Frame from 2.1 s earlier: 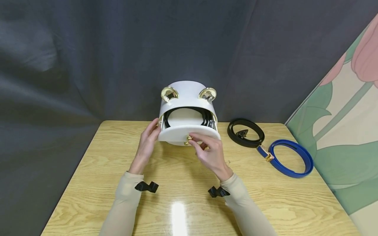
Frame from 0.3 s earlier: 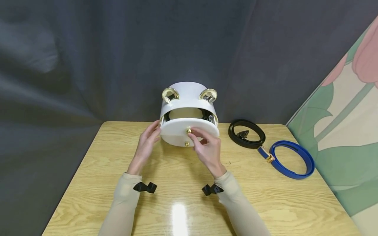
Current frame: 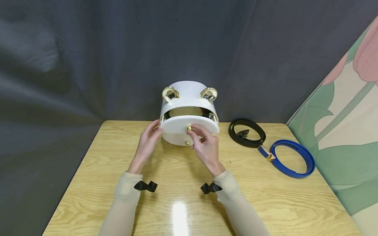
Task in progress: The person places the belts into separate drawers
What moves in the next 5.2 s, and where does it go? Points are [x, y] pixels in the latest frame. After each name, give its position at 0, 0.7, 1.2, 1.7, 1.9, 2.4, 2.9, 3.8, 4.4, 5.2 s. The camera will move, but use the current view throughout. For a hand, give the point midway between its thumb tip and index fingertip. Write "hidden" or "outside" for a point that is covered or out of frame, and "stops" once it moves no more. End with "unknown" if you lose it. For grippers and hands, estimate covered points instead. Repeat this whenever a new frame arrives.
white rectangular drawer with gold knob: [182, 136] [182, 136] [182, 136] [182, 136] [182, 136] [182, 136] [182, 136] [182, 136] [187, 129] [187, 131]
right hand: [193, 130] [193, 127] [193, 124] [193, 122] [193, 122] [193, 120] [193, 119] [193, 129] [191, 132] [192, 133]

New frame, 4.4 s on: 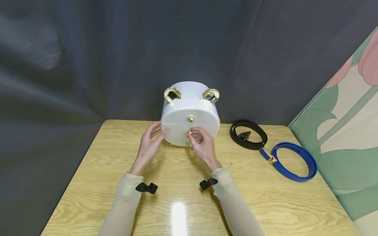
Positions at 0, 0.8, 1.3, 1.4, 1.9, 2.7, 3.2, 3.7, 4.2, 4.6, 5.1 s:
right hand: [192, 133] [193, 134] [193, 135] [193, 136] [193, 138] [193, 141] [193, 143] [193, 145] [193, 147] [193, 149] [193, 151]

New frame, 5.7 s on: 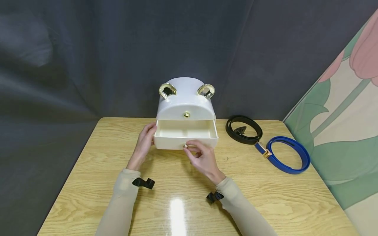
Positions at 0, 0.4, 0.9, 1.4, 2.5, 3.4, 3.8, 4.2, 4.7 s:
right hand: [189, 147] [188, 148] [188, 150] [189, 150] [207, 143] [234, 127] [236, 130] [242, 132] [241, 133]

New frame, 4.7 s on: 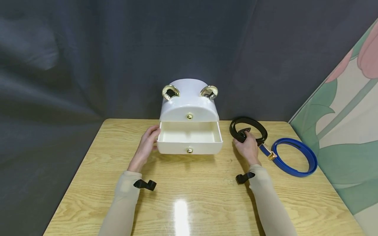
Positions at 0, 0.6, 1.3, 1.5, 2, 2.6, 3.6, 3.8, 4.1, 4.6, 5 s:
right hand: [245, 135] [240, 138] [238, 136] [237, 137] [237, 139] [237, 137] [239, 136] [240, 136] [242, 136] [245, 134] [248, 134]

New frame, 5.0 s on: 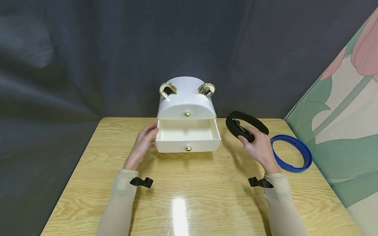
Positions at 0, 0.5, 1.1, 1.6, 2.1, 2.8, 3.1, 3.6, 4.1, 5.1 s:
coiled black belt: [246, 127] [247, 126] [248, 125] [240, 128] [229, 131] [210, 134] [205, 135] [194, 136] [191, 131] [187, 129]
right hand: [245, 131] [247, 131] [249, 134] [244, 139] [234, 143] [216, 146] [211, 146] [202, 141] [197, 134] [192, 132]

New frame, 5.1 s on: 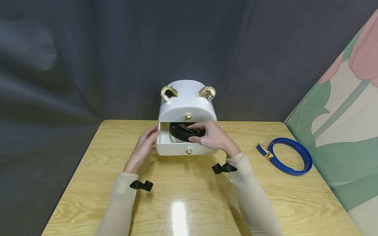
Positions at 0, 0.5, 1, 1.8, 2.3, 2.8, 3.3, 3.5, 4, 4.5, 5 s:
right hand: [193, 134] [190, 135] [192, 139] [192, 140] [195, 129] [195, 145] [190, 159] [191, 158] [191, 154] stops

